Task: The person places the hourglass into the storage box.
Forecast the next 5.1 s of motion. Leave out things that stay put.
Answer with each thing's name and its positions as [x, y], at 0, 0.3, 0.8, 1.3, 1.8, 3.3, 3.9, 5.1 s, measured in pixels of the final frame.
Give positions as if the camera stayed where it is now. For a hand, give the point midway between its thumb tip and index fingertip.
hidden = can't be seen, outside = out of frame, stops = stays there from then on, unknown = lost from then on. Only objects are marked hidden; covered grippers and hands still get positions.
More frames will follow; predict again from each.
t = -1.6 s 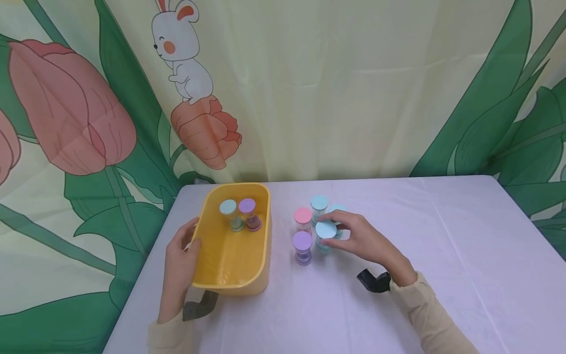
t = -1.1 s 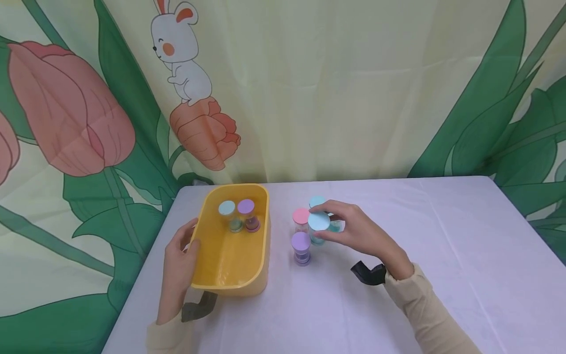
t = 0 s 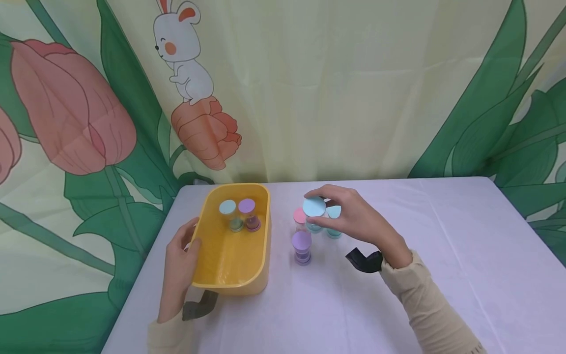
light blue hourglass: [314, 215] [305, 213] [291, 210] [278, 208] [273, 204] [237, 206] [227, 211] [222, 225]
right hand: [311, 214] [302, 211] [287, 208] [273, 206] [267, 201] [229, 200] [218, 204] [211, 223]

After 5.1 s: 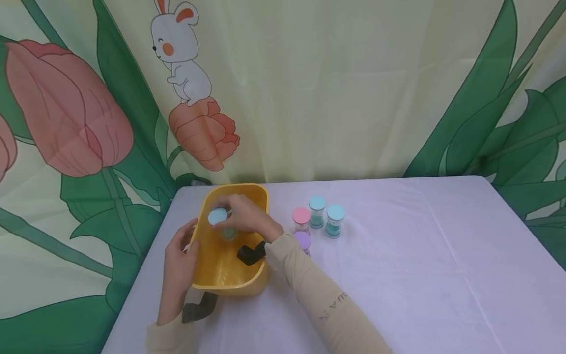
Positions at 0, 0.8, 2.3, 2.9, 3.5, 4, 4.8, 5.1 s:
right hand: [213, 222] [215, 230] [215, 223] [215, 218] [234, 218] [245, 225] [276, 233] [285, 236]

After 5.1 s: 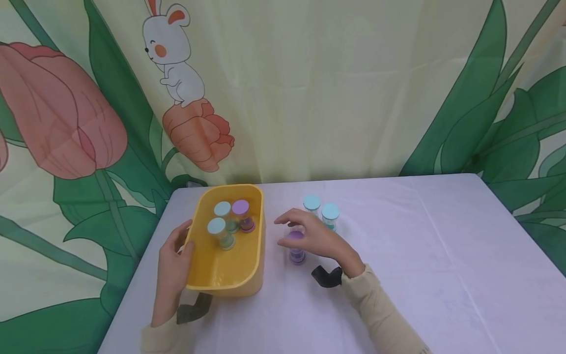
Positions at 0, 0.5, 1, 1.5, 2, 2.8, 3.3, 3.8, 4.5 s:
purple hourglass: [296, 249] [296, 249] [296, 249] [295, 248] [292, 246] [277, 234] [267, 226] [263, 222] [245, 215]
right hand: [280, 235] [288, 241] [294, 246] [293, 245] [290, 242] [274, 229] [263, 222] [257, 219] [239, 212]

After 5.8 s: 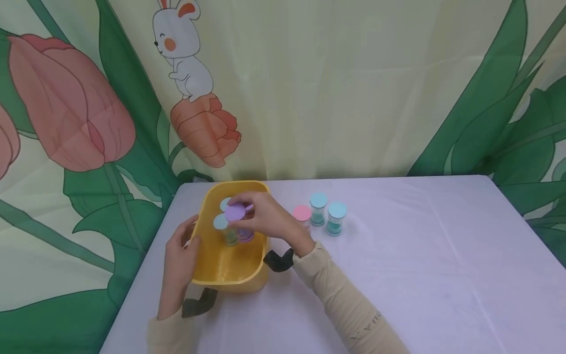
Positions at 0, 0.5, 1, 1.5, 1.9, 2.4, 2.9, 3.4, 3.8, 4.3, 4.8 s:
right hand: [231, 219] [228, 215] [225, 221] [225, 224] [227, 226] [230, 225] [234, 227] [236, 226] [236, 226] [236, 217] [245, 213]

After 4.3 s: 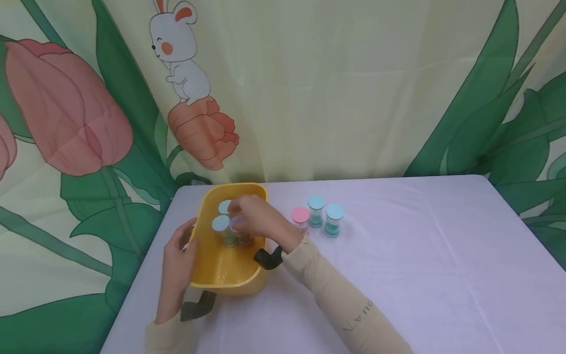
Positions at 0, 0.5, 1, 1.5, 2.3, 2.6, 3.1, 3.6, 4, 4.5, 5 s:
light blue hourglass: [333, 220] [333, 220] [333, 220] [333, 220] [333, 220] [333, 220] [333, 220] [331, 221] [331, 223] [324, 218] [318, 213]
right hand: [234, 219] [243, 215] [259, 209] [281, 204] [306, 211] [312, 214] [326, 212] [332, 214] [331, 215] [326, 211] [319, 207]

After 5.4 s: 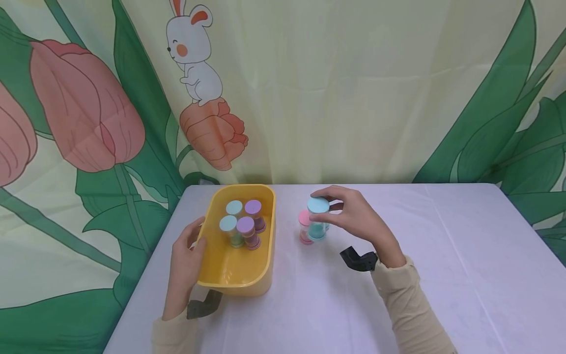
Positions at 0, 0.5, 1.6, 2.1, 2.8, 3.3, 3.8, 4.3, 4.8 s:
light blue hourglass: [317, 217] [307, 218] [254, 219] [234, 227] [225, 235] [223, 242] [226, 247] stops
right hand: [314, 210] [303, 211] [247, 212] [224, 222] [213, 232] [211, 239] [214, 246] stops

